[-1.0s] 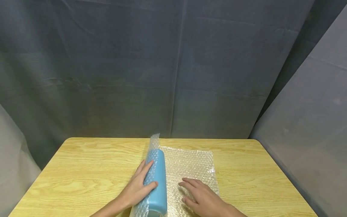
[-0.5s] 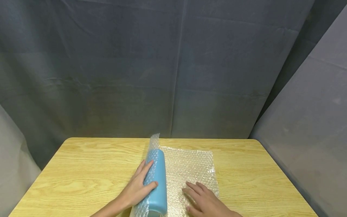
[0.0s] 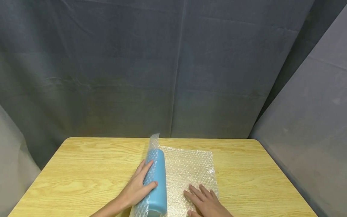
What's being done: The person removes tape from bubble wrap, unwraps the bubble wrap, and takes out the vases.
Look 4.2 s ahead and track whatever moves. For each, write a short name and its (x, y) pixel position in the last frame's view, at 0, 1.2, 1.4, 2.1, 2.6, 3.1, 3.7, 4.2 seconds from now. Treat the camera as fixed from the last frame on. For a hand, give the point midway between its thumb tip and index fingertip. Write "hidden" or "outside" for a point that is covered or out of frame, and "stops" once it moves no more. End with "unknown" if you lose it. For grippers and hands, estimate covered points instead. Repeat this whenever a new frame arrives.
left hand: (161, 168) (161, 168) (161, 167) (157, 165) (153, 164) (150, 162) (144, 161) (141, 162)

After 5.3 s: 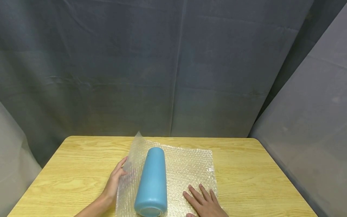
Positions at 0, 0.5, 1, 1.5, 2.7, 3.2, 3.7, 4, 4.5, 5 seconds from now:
left hand: (133, 163) (131, 162) (130, 161) (130, 162) (134, 165) (136, 168) (138, 172) (139, 172) (143, 169) (145, 168)

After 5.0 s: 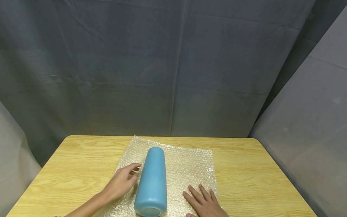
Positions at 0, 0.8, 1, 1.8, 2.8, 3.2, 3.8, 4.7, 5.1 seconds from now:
blue vase: (153, 181) (153, 181) (153, 181) (153, 182) (152, 182) (153, 181) (155, 183) (150, 177) (147, 170)
left hand: (145, 168) (149, 163) (151, 162) (156, 161) (160, 163) (162, 167) (160, 167) (157, 160) (153, 155)

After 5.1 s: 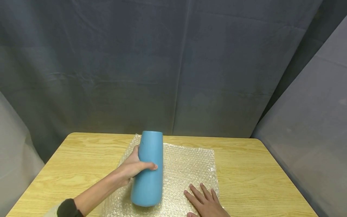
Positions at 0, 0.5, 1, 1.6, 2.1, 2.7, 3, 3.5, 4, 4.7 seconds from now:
blue vase: (149, 169) (144, 158) (139, 151) (131, 144) (128, 140) (124, 137) (122, 135) (118, 134) (115, 133) (112, 133)
left hand: (155, 154) (149, 144) (142, 138) (135, 132) unknown

